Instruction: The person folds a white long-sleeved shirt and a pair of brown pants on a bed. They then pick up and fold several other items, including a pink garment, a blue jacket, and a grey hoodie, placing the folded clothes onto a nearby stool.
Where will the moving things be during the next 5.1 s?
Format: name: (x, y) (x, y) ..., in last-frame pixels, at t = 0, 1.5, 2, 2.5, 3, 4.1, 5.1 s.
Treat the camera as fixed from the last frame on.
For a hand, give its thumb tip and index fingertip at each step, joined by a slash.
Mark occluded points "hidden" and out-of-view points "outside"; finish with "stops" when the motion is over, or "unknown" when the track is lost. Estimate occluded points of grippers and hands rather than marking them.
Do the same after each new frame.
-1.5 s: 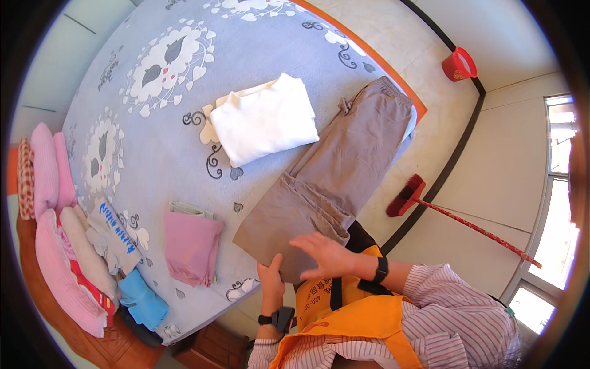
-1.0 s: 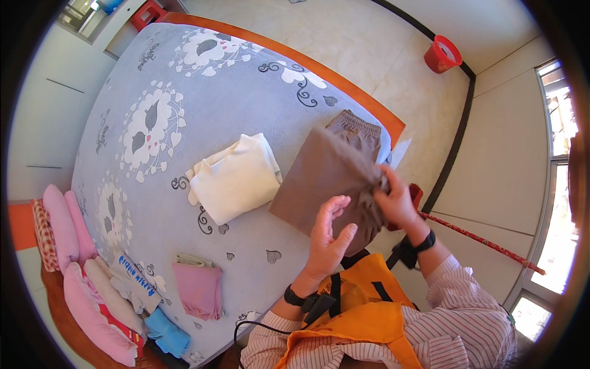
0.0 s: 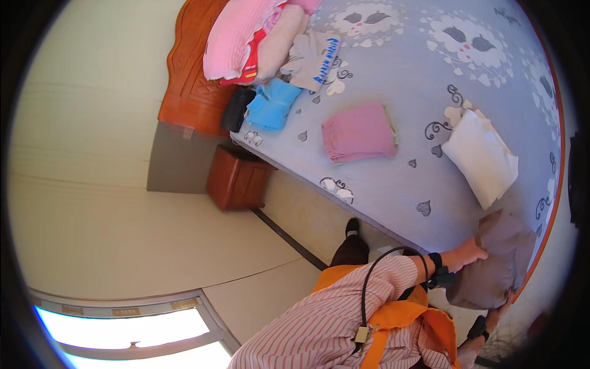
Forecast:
brown pants: (496, 261) (190, 177) (211, 185) (217, 186) stops
dark grey folded pants: (237, 109) (237, 109) (237, 109) (237, 109) (237, 109) (239, 110) (198, 177)
left hand: (485, 257)/(489, 247) (176, 189)/(183, 188) (202, 196)/(200, 201) (217, 185)/(210, 188) (214, 187)/(208, 188) (228, 115)/(229, 115) (190, 189)/(192, 189)
right hand: (507, 296)/(509, 287) (196, 157)/(198, 154) (214, 172)/(215, 165) (215, 176)/(212, 171) (211, 168)/(209, 163) (255, 97)/(261, 99) (209, 167)/(212, 164)

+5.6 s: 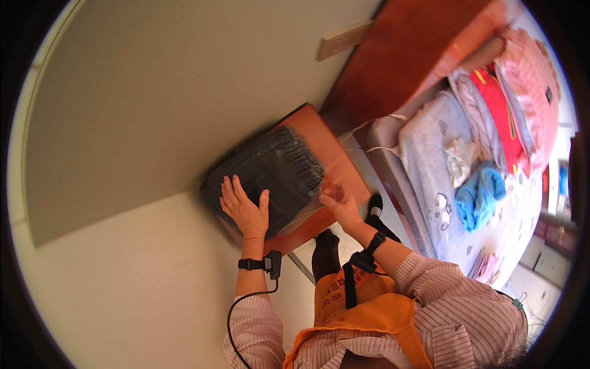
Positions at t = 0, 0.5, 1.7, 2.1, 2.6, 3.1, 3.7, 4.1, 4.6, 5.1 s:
dark grey folded pants: (263, 180) (306, 157) stops
pink and pale green folded garments: (485, 266) (485, 266) (481, 266) (482, 268) (428, 263) (261, 202) (268, 186) stops
left hand: (264, 190)/(233, 177) (263, 186)/(240, 172) (474, 263)/(473, 254) (476, 266)/(474, 266) (410, 264)/(406, 250) (214, 217)/(205, 207) (254, 194)/(234, 179) (250, 196)/(229, 182) (243, 194)/(223, 181) (243, 193)/(223, 181)
right hand: (323, 197)/(329, 185) (366, 254)/(365, 247) (482, 266)/(481, 263) (484, 272)/(481, 266) (449, 259)/(443, 248) (305, 181)/(302, 166) (267, 185)/(261, 167) (266, 188)/(260, 172) (367, 153)/(364, 147) (393, 148)/(390, 143)

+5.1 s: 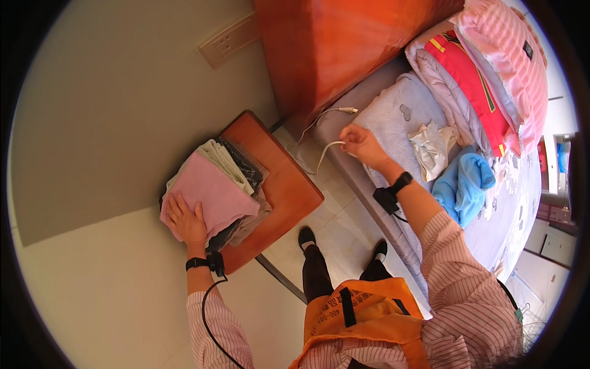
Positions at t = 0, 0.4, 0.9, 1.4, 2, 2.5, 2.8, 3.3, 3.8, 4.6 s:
white power cord: (324, 150) (388, 55) (439, 55) (313, 113) (320, 121) (341, 104) (390, 89) (350, 81) (363, 75) (336, 100)
left hand: (197, 204)/(177, 193) (196, 203)/(177, 192) (197, 203)/(177, 192) (189, 205)/(172, 194) (288, 170)/(279, 161) (317, 142)/(315, 137) (377, 134)/(384, 130) (340, 103)/(332, 90) (345, 97)/(338, 99) (402, 156)/(386, 155)
right hand: (344, 144)/(340, 140) (437, 72)/(428, 60) (463, 9)/outside (422, 138)/(423, 119) (418, 254)/(418, 249) (416, 234)/(415, 241) (415, 233)/(414, 241) (413, 234)/(414, 240) (411, 232)/(412, 238) (418, 244)/(416, 248)

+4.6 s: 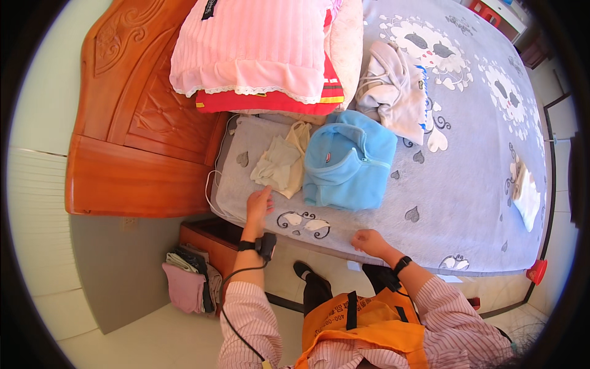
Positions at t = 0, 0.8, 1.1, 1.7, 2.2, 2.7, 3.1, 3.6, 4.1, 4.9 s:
small cream garment: (281, 161) (266, 183) (240, 215) (257, 162) stops
blue fleece jacket: (348, 162) (348, 162) (348, 162) (348, 162) (348, 162) (348, 162) (348, 162) (346, 165) (343, 171) (366, 197)
left hand: (270, 187)/(268, 192) (264, 188)/(268, 177) (241, 223)/(244, 212) (250, 202)/(251, 200) (384, 282)/(379, 281) (367, 231)/(362, 234) (316, 211)/(304, 216) (330, 198)/(316, 202) (324, 205)/(320, 203) (351, 224)/(341, 212)
right hand: (353, 241)/(355, 244) (382, 238)/(384, 244) (384, 235)/(386, 241) (372, 240)/(373, 242) (495, 211)/(493, 213) (506, 221)/(503, 218) (472, 206)/(471, 201) (382, 146)/(388, 123) (422, 105)/(422, 112) (415, 159)/(405, 158)

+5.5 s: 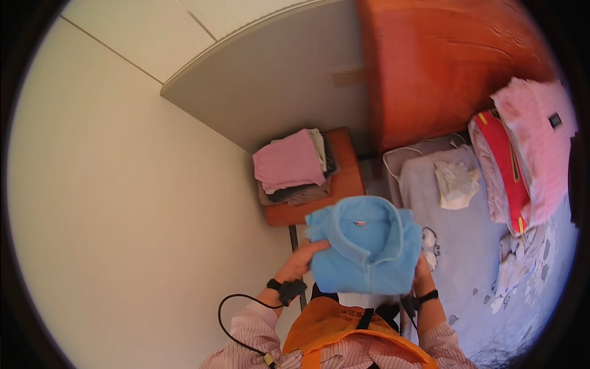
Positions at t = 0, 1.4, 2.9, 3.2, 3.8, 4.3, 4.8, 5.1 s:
blue fleece jacket: (364, 246) (296, 146) stops
grey hoodie with blue lettering: (519, 261) (519, 261) (522, 262) (525, 260) (492, 291) (501, 292) hidden hidden
left hand: (330, 242)/(334, 230) (307, 161)/(300, 142) (405, 282)/(403, 265) (447, 275)/(450, 261) (477, 266)/(472, 266) (485, 268)/(482, 266) (543, 264)/(543, 258) unknown
right hand: (412, 247)/(404, 242) (312, 156)/(313, 142) (509, 287)/(504, 287) (513, 272)/(510, 270) (466, 304)/(466, 300) (485, 316)/(486, 310) (534, 319)/(536, 310) unknown

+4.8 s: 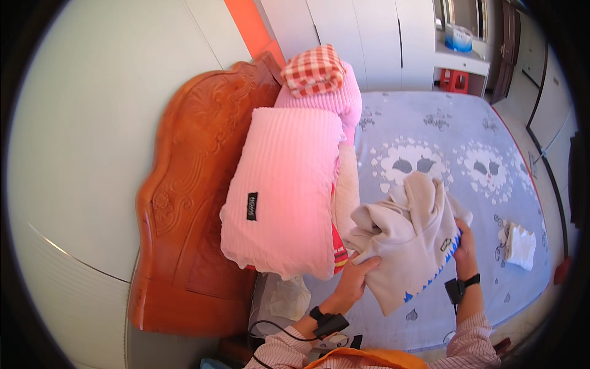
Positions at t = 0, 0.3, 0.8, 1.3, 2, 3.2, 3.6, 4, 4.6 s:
blue fleece jacket: (214, 364) (214, 364) (214, 364) (214, 364) (214, 364) outside outside outside (188, 322)
grey hoodie with blue lettering: (408, 240) (307, 150) (268, 147) (280, 148) stops
left hand: (377, 259)/(377, 246) (292, 194)/(285, 177) (275, 180)/(270, 174) (282, 180)/(283, 175) (272, 248)/(274, 244) outside outside outside (187, 348)/(191, 336)
right hand: (456, 219)/(448, 214) (372, 106)/(363, 106) (268, 139)/(271, 119) (277, 158)/(277, 140) (407, 301)/(410, 295) (375, 352)/(376, 346) (380, 359)/(383, 352) (385, 352)/(386, 344) (416, 319)/(419, 317)

